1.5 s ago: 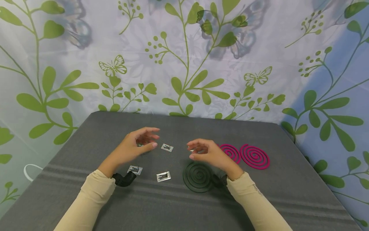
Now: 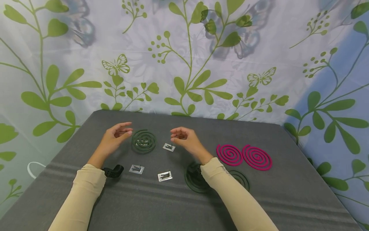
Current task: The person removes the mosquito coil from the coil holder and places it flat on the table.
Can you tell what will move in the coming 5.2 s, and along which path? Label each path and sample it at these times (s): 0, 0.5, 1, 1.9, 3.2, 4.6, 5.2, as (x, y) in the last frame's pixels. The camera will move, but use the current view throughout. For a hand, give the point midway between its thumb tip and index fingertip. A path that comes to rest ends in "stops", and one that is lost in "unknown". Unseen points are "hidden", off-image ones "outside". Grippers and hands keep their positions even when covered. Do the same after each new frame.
dark green spiral mosquito coil: (144, 142) (144, 142) (144, 142) (144, 141) (144, 132) (160, 132) (170, 140)
left hand: (133, 128) (131, 132) (133, 136) (135, 140) (136, 132) (152, 132) (163, 139)
right hand: (173, 137) (168, 138) (164, 141) (157, 142) (158, 134) (174, 134) (184, 140)

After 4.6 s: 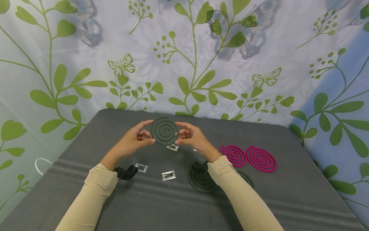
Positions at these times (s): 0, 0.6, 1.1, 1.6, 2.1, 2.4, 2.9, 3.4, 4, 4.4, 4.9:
dark green spiral mosquito coil: (164, 132) (174, 139) (183, 144) (190, 149) (199, 154) (204, 157) (214, 160) (224, 164) (237, 169) (244, 171) (253, 172)
left hand: (156, 131) (167, 139) (175, 144) (182, 149) (191, 154) (196, 156) (207, 159) (217, 163) (230, 167) (236, 169) (245, 171)
right hand: (178, 133) (188, 140) (195, 145) (203, 149) (212, 153) (217, 156) (227, 159) (238, 163) (251, 167) (258, 167) (267, 170)

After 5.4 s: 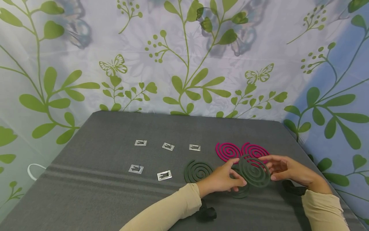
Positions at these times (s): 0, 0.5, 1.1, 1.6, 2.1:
dark green spiral mosquito coil: (254, 171) (259, 175) (266, 182) (267, 184) (267, 185)
left hand: (246, 171) (253, 174) (259, 180) (260, 184) (259, 185)
right hand: (268, 168) (274, 172) (280, 176) (281, 178) (282, 180)

